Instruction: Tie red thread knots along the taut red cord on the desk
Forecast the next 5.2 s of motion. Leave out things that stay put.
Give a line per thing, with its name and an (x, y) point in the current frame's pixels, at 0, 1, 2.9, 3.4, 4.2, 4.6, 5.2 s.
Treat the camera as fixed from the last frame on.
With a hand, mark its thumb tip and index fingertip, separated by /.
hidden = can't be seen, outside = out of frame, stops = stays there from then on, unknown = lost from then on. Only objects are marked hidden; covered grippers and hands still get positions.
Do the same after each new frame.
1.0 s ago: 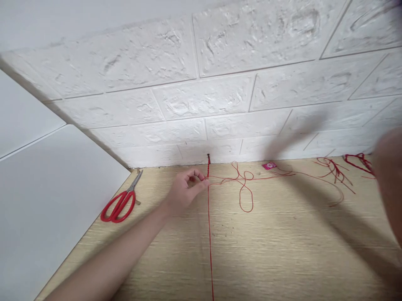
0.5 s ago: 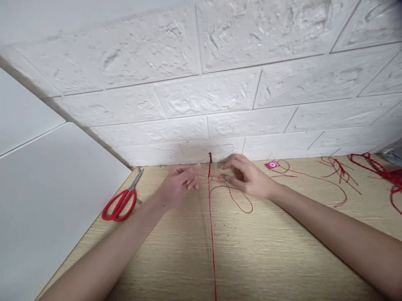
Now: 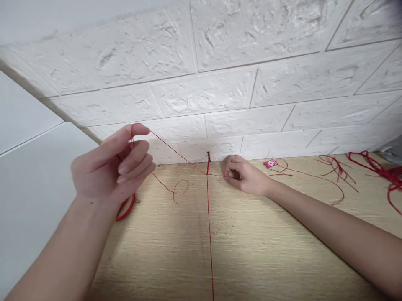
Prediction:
thin red knotting thread: (192, 165) (216, 183) (223, 176) (229, 205) (236, 178) (236, 184) (219, 188)
left hand: (129, 136)/(146, 133) (219, 187)/(226, 202) (188, 166)/(186, 167) (210, 193)/(209, 198) (203, 180)/(199, 189) (205, 183)/(205, 186) (218, 193)/(218, 195)
right hand: (228, 178)/(227, 179) (221, 171)/(227, 186) (281, 152)/(306, 174) unknown

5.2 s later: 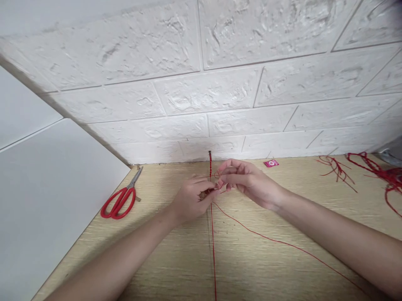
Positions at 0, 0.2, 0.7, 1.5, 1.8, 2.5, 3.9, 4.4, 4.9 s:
thin red knotting thread: (221, 187) (225, 183) (232, 177) (225, 177) (225, 182) (220, 189) (229, 178) (221, 180) (218, 189)
left hand: (219, 192)/(220, 194) (217, 190)/(217, 193) (202, 179)/(204, 181) (204, 180)/(206, 178) (205, 182)/(207, 180) (213, 196)/(218, 195) (207, 178)/(208, 180) (209, 182)/(207, 188) (208, 184)/(203, 190)
right hand: (221, 181)/(220, 173) (231, 165)/(232, 157) (254, 156)/(251, 155) (226, 208)/(228, 203) (247, 200)/(246, 206) (215, 196)/(210, 185) (225, 217)/(227, 222) (225, 195)/(224, 198) (223, 191)/(222, 187)

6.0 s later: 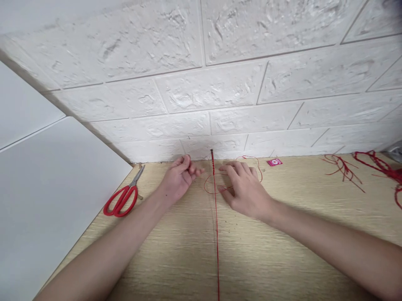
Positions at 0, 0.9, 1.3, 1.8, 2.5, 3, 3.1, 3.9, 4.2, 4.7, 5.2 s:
thin red knotting thread: (209, 182) (210, 179) (202, 176) (210, 179) stops
left hand: (194, 157)/(191, 163) (172, 148)/(171, 151) (179, 160)/(177, 167) (171, 158)/(166, 155) (170, 190)/(167, 193) (197, 183)/(193, 189) (195, 184)/(191, 189) (192, 175)/(191, 184) (194, 172)/(195, 177) (186, 179)/(186, 183) (183, 182)/(188, 174)
right hand: (223, 187)/(221, 171) (221, 187)/(218, 167) (221, 187)/(219, 168) (222, 186)/(223, 174) (226, 182)/(226, 183) (225, 183)/(225, 184) (226, 182)/(225, 184) (226, 182)/(225, 182) (225, 182)/(225, 182) (225, 181)/(225, 183) (227, 183)/(228, 180)

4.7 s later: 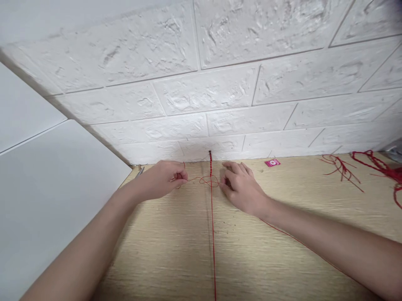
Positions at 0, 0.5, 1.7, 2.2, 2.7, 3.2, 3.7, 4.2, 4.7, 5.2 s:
left hand: (184, 180)/(184, 184) (181, 183)/(187, 176) (207, 186)/(209, 167) (209, 182)/(211, 172) (209, 181)/(209, 185) (206, 181)/(203, 189) (207, 180)/(203, 190) (205, 180)/(202, 191) (207, 184)/(201, 194) (216, 198)/(209, 208)
right hand: (224, 183)/(224, 184) (225, 184)/(226, 181) (223, 185)/(216, 163) (219, 182)/(209, 170) (219, 179)/(219, 182) (216, 179)/(220, 185) (217, 179)/(222, 186) (218, 180)/(224, 187) (219, 178)/(224, 185) (215, 183)/(225, 189)

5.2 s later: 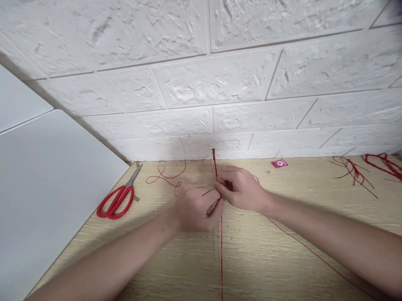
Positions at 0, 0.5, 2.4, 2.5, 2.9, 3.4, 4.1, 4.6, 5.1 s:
thin red knotting thread: (217, 184) (215, 182) (225, 200) (222, 201) (240, 220) (243, 220) (243, 215) (242, 213) (241, 212)
left hand: (220, 201)/(212, 211) (212, 185)/(217, 174) (206, 173)/(201, 185) stops
right hand: (219, 183)/(229, 191) (221, 186)/(220, 187) (242, 223)/(242, 242) (235, 234)/(233, 250) (314, 223)/(315, 208) (329, 236)/(353, 237) (248, 164)/(266, 171) unknown

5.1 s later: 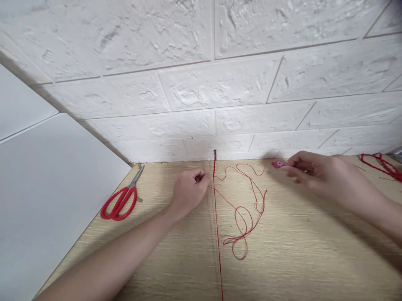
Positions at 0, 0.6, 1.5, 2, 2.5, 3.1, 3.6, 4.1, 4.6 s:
thin red knotting thread: (244, 211) (242, 210) (240, 211) (223, 193) (222, 190) (223, 189) (221, 187) (222, 189) (218, 183)
left hand: (209, 174)/(202, 187) (211, 174)/(203, 187) (211, 173)/(204, 187) (209, 174)/(207, 186) (213, 178)/(211, 187) (217, 187)/(220, 185) (212, 173)/(211, 176) (207, 189)/(215, 178) (184, 152)/(189, 162)

